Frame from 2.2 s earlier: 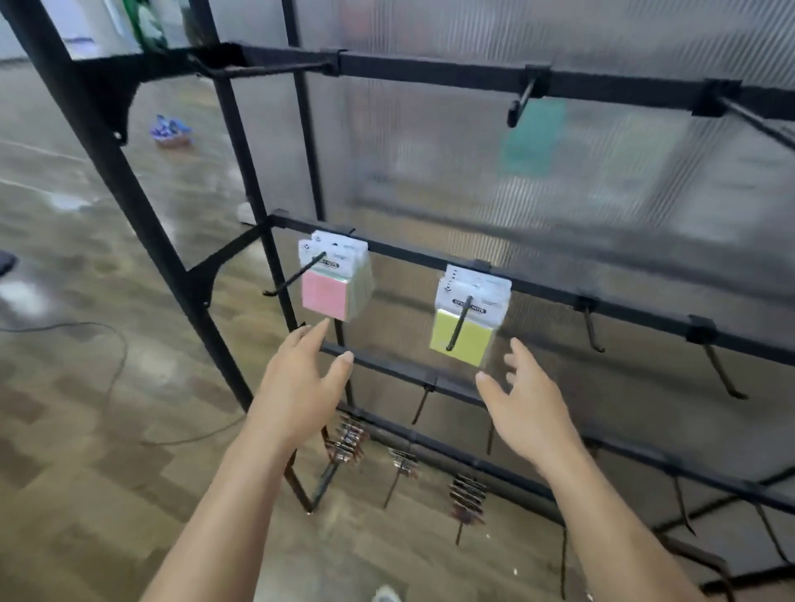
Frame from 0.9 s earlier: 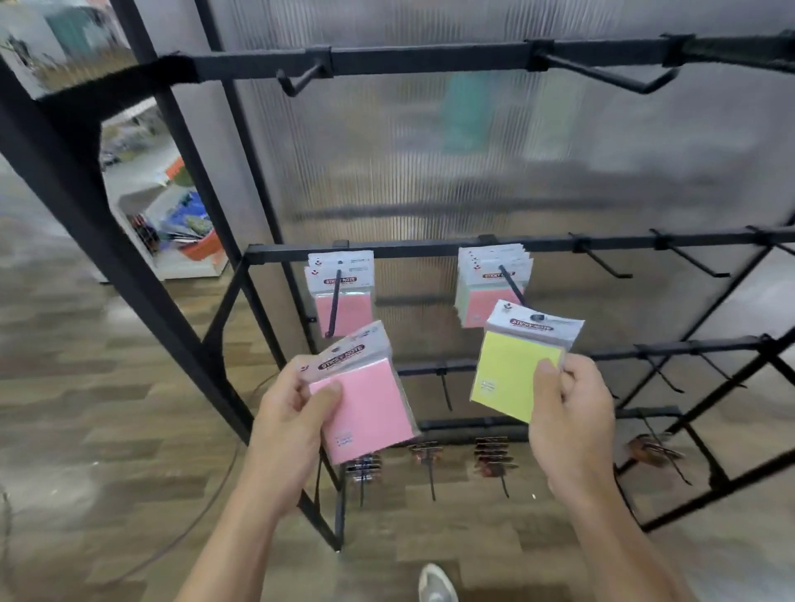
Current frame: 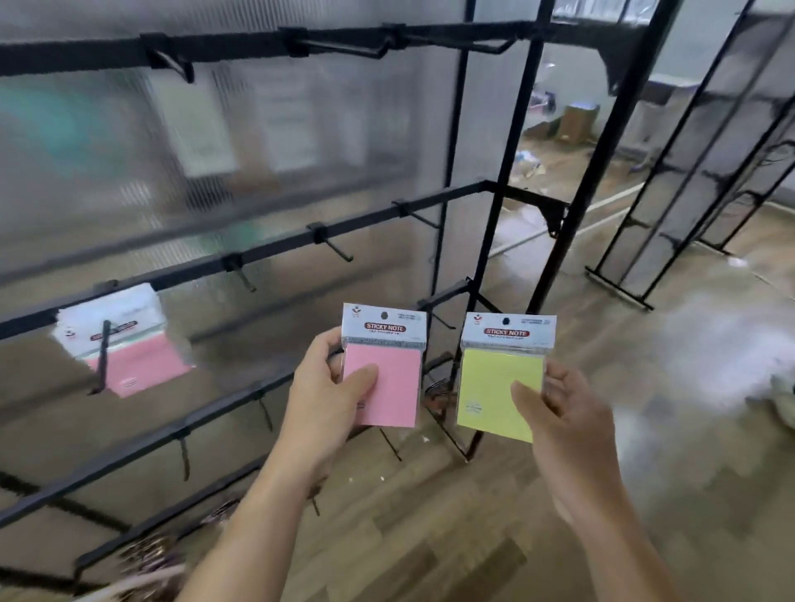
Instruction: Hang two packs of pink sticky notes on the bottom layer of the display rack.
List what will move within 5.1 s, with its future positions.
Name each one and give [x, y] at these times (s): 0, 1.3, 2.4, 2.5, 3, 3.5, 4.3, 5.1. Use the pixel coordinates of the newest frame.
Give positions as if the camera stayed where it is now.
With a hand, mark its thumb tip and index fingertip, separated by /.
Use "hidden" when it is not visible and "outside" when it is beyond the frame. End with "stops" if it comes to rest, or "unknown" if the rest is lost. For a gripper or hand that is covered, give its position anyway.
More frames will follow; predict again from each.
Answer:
pink sticky note pack: [383, 366] [738, 174] outside outside outside outside outside outside
yellow sticky note pack: [504, 376] outside outside outside outside outside outside outside
left hand: [367, 368]/[362, 332] [725, 179]/[719, 175] outside outside outside outside/[792, 98] [792, 110]/[785, 93] outside
right hand: [514, 385]/[515, 367] [792, 204]/outside outside outside outside outside outside outside

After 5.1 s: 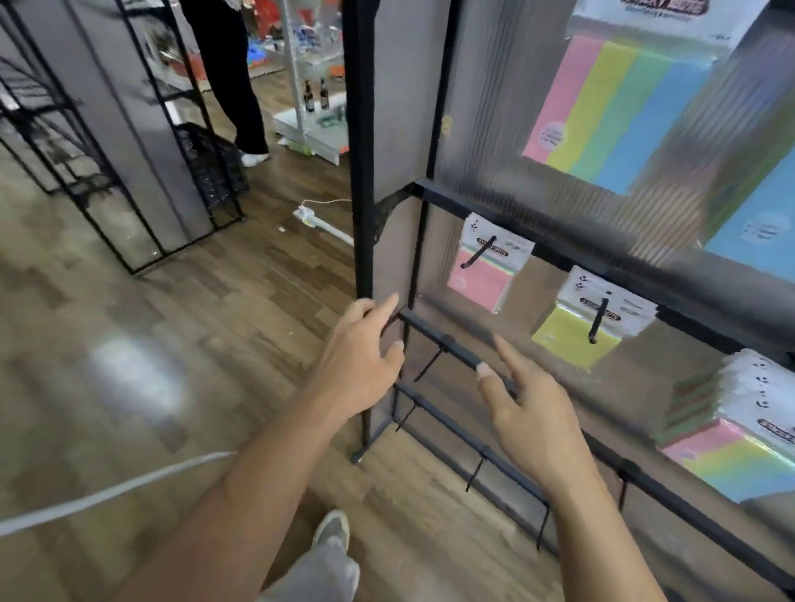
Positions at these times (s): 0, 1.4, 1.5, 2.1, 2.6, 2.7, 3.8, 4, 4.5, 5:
left hand: [400, 333]/[394, 283] outside outside outside outside outside outside outside outside outside
right hand: [481, 364]/[492, 325] [52, 115]/[68, 108] [34, 90]/[50, 86] outside outside outside outside outside outside outside

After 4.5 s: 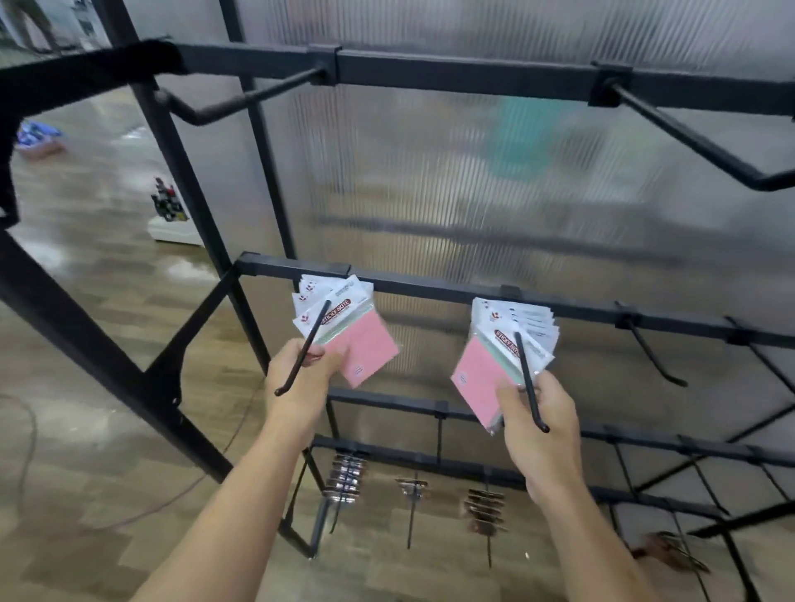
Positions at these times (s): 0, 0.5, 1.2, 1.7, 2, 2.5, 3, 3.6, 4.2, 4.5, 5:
pink sticky note pack: [352, 335] [315, 403] [552, 505] outside outside outside outside outside outside outside outside
pink sticky note pack: [497, 370] [500, 435] outside outside outside outside hidden hidden hidden outside outside
left hand: [342, 347]/[324, 360] [298, 418]/[303, 383] [533, 512]/[557, 478] outside outside outside outside outside outside outside outside
right hand: [504, 385]/[500, 384] [512, 454]/[520, 433] outside outside outside outside unknown

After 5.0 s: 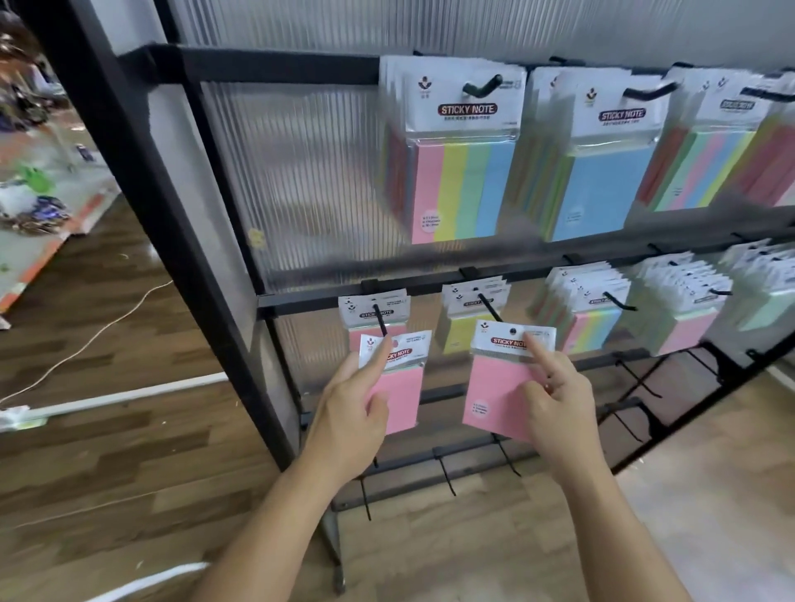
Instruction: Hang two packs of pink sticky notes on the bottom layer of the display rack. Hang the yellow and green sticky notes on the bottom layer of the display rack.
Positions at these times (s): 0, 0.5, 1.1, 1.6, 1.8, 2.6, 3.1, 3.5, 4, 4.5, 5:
pink sticky note pack: [394, 382] [390, 385] [379, 329] [381, 332] [381, 332] hidden hidden hidden hidden hidden hidden
pink sticky note pack: [507, 380] [510, 376] [476, 328] [477, 317] [477, 317] hidden hidden hidden hidden hidden hidden
left hand: [379, 385]/[388, 326] [386, 391]/[379, 334] [371, 352]/[364, 296] [369, 364]/[362, 316] [374, 413]/[357, 365] outside outside unknown
right hand: [534, 386]/[523, 332] [537, 377]/[519, 325] [503, 336]/[486, 289] [496, 350]/[489, 316] [462, 401]/[451, 370] outside outside unknown

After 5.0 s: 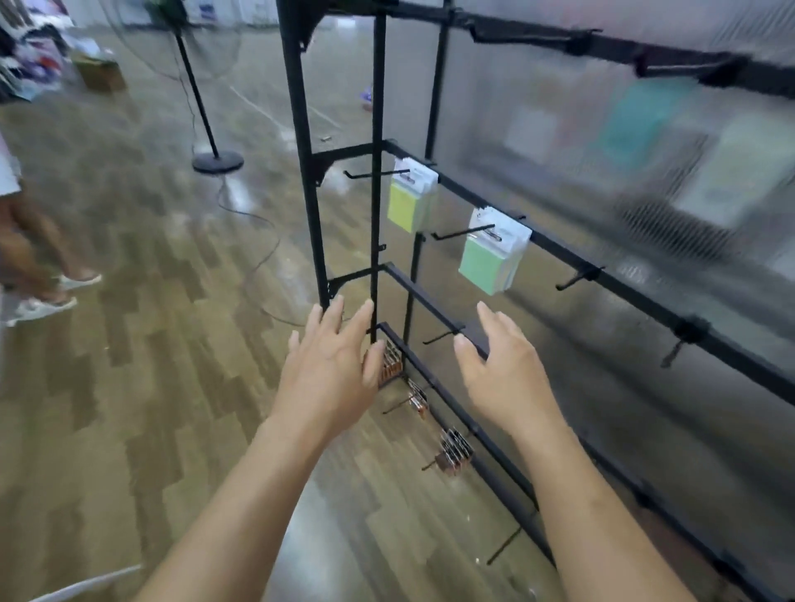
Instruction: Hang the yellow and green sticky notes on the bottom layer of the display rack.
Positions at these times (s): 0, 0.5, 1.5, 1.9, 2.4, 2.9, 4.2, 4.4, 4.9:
yellow sticky note pack: [407, 196] [407, 196] [371, 204] [332, 204] [418, 298] outside hidden hidden hidden
green sticky note pack: [488, 252] [488, 252] [428, 247] [392, 258] [443, 390] outside hidden hidden hidden
left hand: [378, 334]/[366, 291] [397, 229]/[392, 208] [366, 193]/[373, 179] [327, 194]/[334, 175] [414, 281]/[421, 271] outside unknown
right hand: [460, 334]/[479, 298] [465, 262]/[510, 248] [429, 252]/[425, 246] [396, 267]/[395, 247] [459, 409]/[466, 384] outside unknown

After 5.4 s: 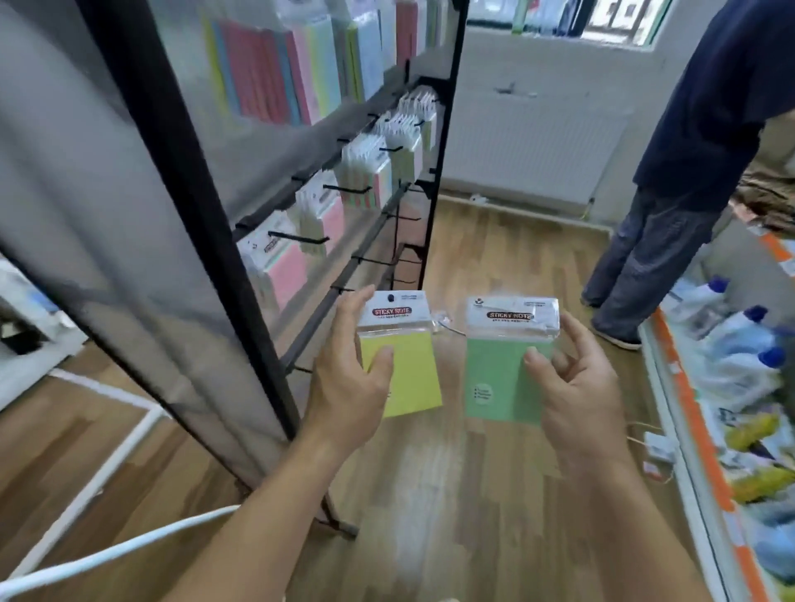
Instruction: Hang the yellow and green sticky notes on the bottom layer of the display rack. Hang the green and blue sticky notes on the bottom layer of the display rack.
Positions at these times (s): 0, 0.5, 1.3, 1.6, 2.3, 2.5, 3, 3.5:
yellow sticky note pack: [400, 354] [366, 241] [394, 236] [410, 211] [363, 232] [352, 230] [327, 210] [351, 231]
green sticky note pack: [509, 359] [403, 204] [413, 191] [413, 185] [400, 192] [397, 196] [349, 195] [393, 207]
left hand: [387, 343]/[381, 289] [354, 253]/[336, 231] [354, 274]/[331, 244] [364, 255]/[346, 218] [329, 272]/[300, 243] [322, 273]/[292, 242] [307, 269]/[268, 223] [404, 384]/[359, 391]
right hand: [524, 347]/[546, 303] [411, 214]/[382, 199] [396, 201]/[369, 172] [394, 196]/[367, 167] [386, 203]/[354, 182] [385, 208]/[353, 183] [348, 210]/[323, 175] [414, 310]/[395, 325]

